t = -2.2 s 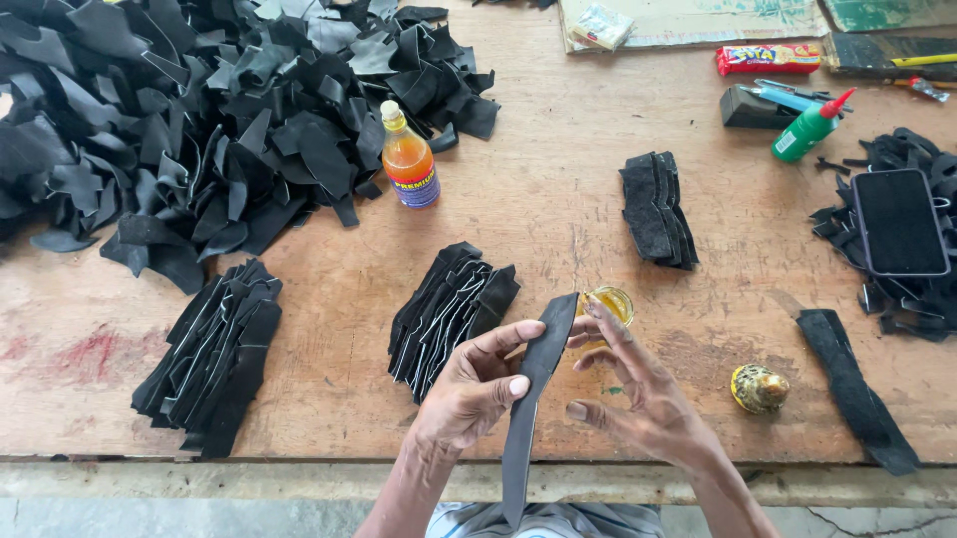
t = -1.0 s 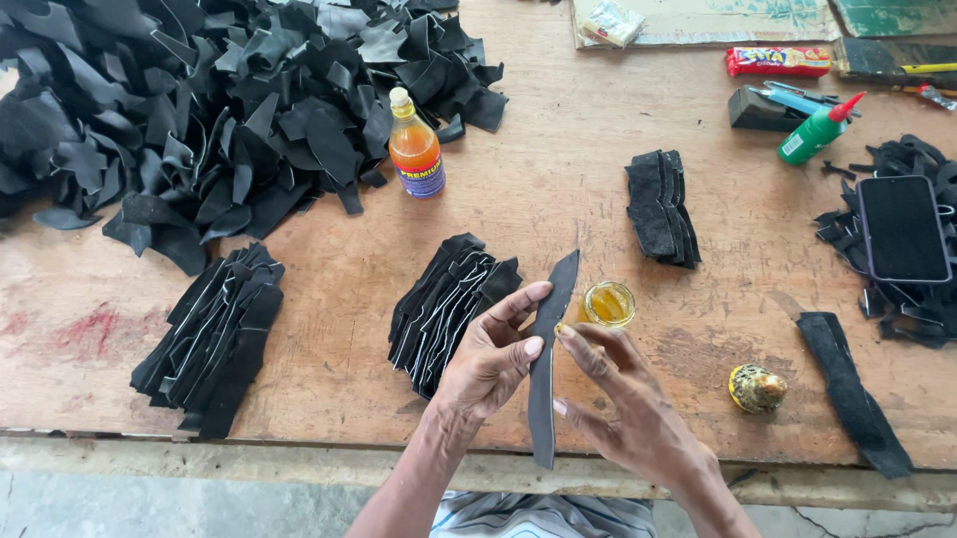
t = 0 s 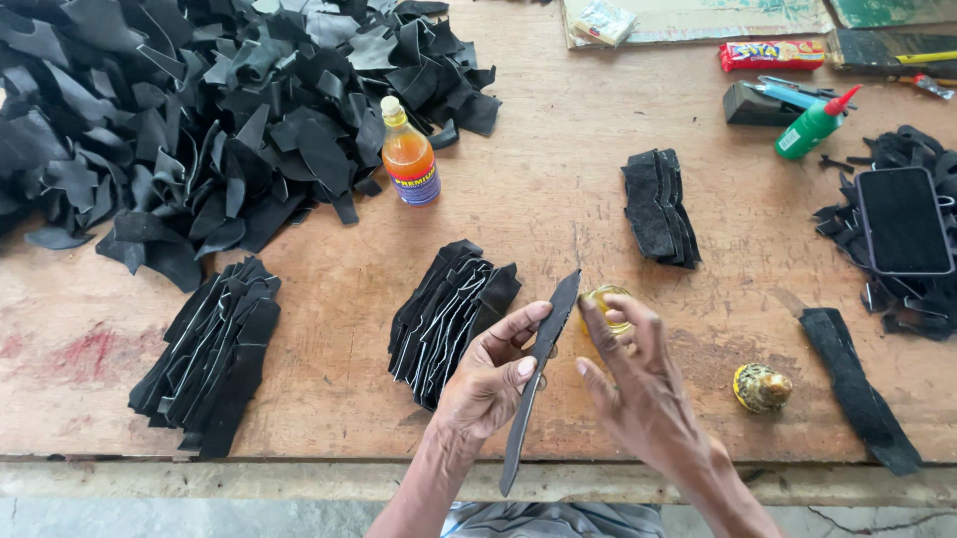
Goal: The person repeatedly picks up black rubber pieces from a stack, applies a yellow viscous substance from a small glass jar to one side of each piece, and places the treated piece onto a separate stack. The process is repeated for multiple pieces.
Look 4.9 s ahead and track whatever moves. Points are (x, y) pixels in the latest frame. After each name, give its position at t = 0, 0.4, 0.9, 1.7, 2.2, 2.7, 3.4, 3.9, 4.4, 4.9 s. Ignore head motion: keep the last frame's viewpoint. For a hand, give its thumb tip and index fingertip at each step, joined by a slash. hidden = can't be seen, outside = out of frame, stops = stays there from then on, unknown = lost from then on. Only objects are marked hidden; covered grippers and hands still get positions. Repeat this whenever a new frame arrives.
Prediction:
black rubber strip with pointed tip: (534, 377) (531, 389) (532, 389) (538, 369) (527, 340) (529, 333) (553, 319) (559, 311) (547, 292) (543, 288)
left hand: (533, 364)/(545, 308) (532, 377)/(552, 323) (535, 377)/(555, 323) (533, 365)/(547, 301) (514, 346)/(516, 312) (521, 361)/(521, 321) (538, 371)/(549, 309) (547, 369)/(554, 299) (541, 348)/(541, 284) (539, 336)/(535, 279)
right hand: (575, 374)/(575, 316) (579, 375)/(583, 313) (569, 396)/(571, 331) (559, 428)/(557, 357) (620, 366)/(612, 308) (625, 359)/(616, 309) (581, 438)/(579, 332) (576, 433)/(584, 334) (573, 406)/(563, 357) (583, 408)/(556, 373)

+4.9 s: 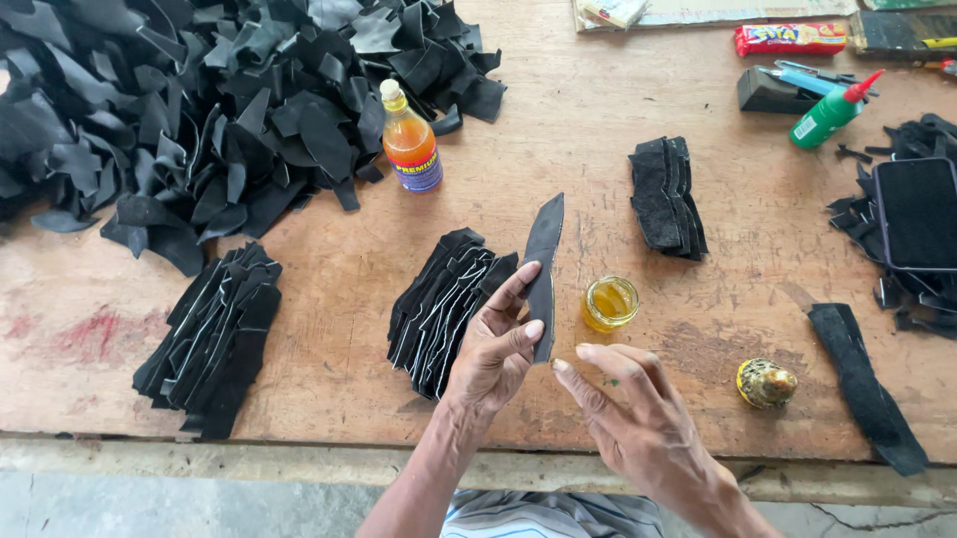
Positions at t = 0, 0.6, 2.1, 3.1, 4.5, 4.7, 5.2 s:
black rubber strip with pointed tip: (543, 278) (552, 282) (642, 173) (648, 187) (638, 192) stops
black rubber strip with square end: hidden hidden hidden hidden (496, 290) (497, 286) (483, 308)
black rubber strip with side spur: hidden hidden hidden hidden hidden (514, 306) (504, 338)
left hand: (538, 327)/(535, 268) (544, 340)/(545, 273) (637, 170)/(633, 178) (634, 169)/(624, 145) (477, 310)/(493, 286) (494, 301)/(481, 288) (493, 314)/(491, 276)
right hand: (581, 400)/(554, 364) (570, 378)/(575, 307) (659, 262)/(712, 195) (798, 268)/(877, 230) (634, 362)/(627, 312) (681, 338)/(699, 289) (578, 379)/(592, 312)

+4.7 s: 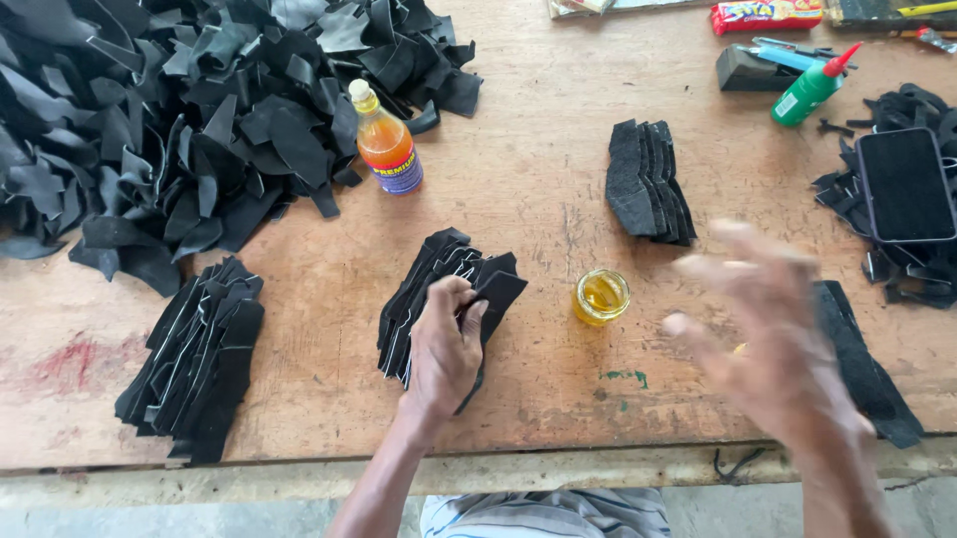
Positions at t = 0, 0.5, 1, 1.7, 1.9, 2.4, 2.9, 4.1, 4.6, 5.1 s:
black rubber strip with square end: (486, 287) (473, 310) (491, 312) (529, 381) (530, 382) (533, 361) (531, 353) (529, 349) (514, 318) (513, 308)
black rubber strip with side spur: (504, 306) (498, 338) (528, 327) stops
left hand: (483, 302)/(470, 290) (483, 316)/(478, 277) (521, 336)/(524, 315) (524, 367)/(537, 315) (526, 365)/(541, 310) (527, 362)/(538, 287) (526, 349)/(535, 278) (526, 350)/(537, 285) (510, 344)/(507, 307) (512, 350)/(513, 297)
right hand: (675, 329)/(690, 279) (573, 377)/(583, 308) (571, 388)/(597, 305) (564, 402)/(583, 295) (562, 397)/(582, 294) (560, 401)/(564, 319) (573, 380)/(554, 336) (555, 414)/(544, 359) (608, 344)/(594, 287) (623, 354)/(613, 302)

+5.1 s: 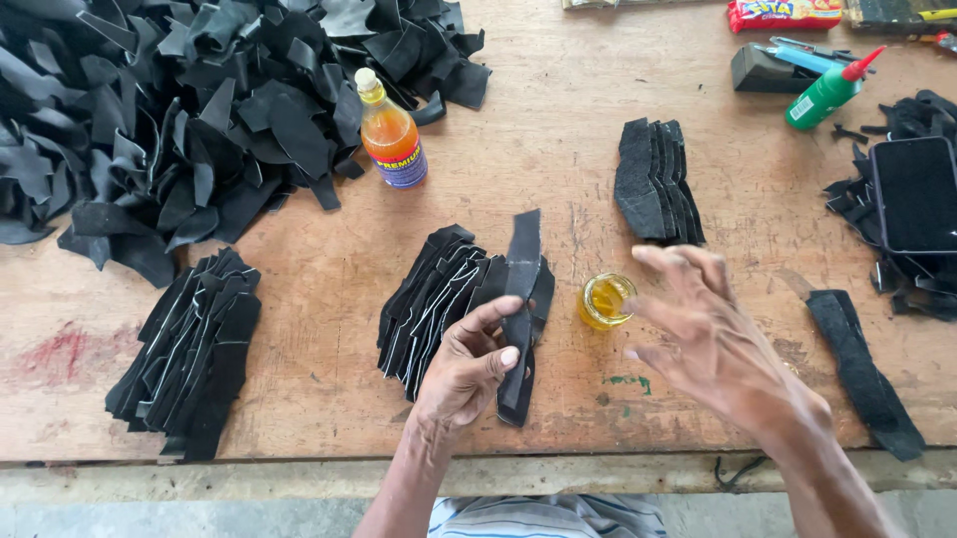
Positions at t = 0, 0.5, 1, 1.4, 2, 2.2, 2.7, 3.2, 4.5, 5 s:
black rubber strip with square end: (519, 311) (539, 306) (543, 297) (539, 289) (538, 271) (544, 269) (557, 283) (578, 322) (628, 180) (628, 179)
left hand: (516, 354)/(519, 299) (526, 365)/(536, 296) (532, 369)/(539, 290) (533, 360)/(536, 275) (537, 343)/(532, 261) (537, 341)/(536, 263) (544, 359)/(554, 274) (537, 328)/(585, 304) (624, 163)/(602, 130) (536, 344)/(523, 312)
right hand: (630, 361)/(621, 308) (579, 436)/(586, 337) (560, 442)/(559, 357) (564, 426)/(559, 354) (560, 413)/(558, 368) (560, 401)/(544, 362) (567, 373)/(569, 309) (643, 301)/(690, 204) (663, 279)/(690, 210) (620, 354)/(607, 291)

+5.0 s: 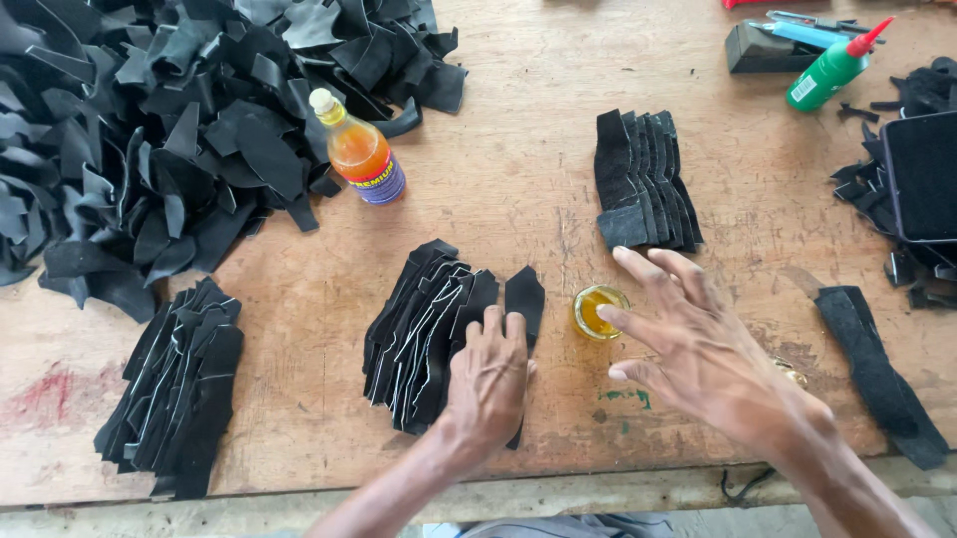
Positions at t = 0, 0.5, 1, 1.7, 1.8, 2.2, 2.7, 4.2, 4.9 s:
black rubber strip with side spur: (522, 347) (508, 369) (504, 388) (521, 423) (522, 420) (518, 406) (513, 403) (512, 384) (507, 346)
left hand: (527, 361)/(512, 328) (522, 353)/(525, 332) (511, 376)/(519, 310) (521, 391)/(535, 319) (521, 385)/(535, 313) (523, 370)/(533, 299) (528, 366)/(533, 288) (520, 361)/(524, 285) (521, 354)/(521, 317)
right hand: (613, 373)/(597, 305) (618, 362)/(604, 302) (654, 391)/(693, 315) (563, 431)/(574, 307) (561, 431)/(574, 310) (565, 417)/(558, 358) (580, 393)/(561, 359) (560, 402)/(538, 365) (608, 364)/(601, 317)

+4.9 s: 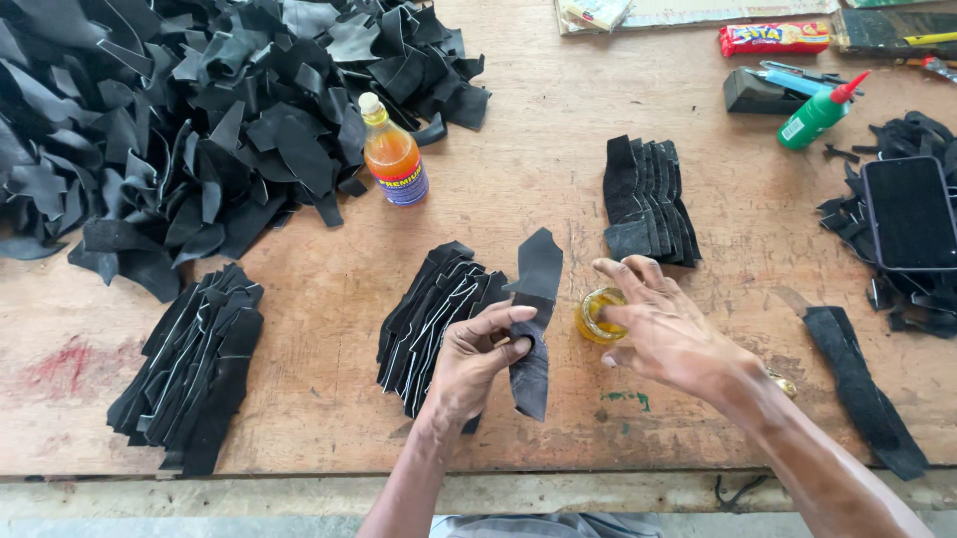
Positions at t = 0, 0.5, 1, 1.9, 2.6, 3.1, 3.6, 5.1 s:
black rubber strip with side spur: (531, 321) (534, 317) (546, 326) (535, 297) (533, 284) (534, 298) (533, 298) (553, 304)
left hand: (531, 349)/(532, 314) (536, 354)/(535, 304) (537, 368)/(544, 302) (538, 359)/(533, 270) (537, 342)/(526, 260) (533, 343)/(524, 268) (535, 348)/(529, 280) (543, 370)/(551, 283)
right hand: (611, 365)/(606, 322) (695, 349)/(731, 299) (567, 445)/(567, 337) (562, 407)/(551, 354) (565, 403)/(569, 347) (623, 369)/(621, 321) (617, 363)/(621, 308) (563, 396)/(566, 321)

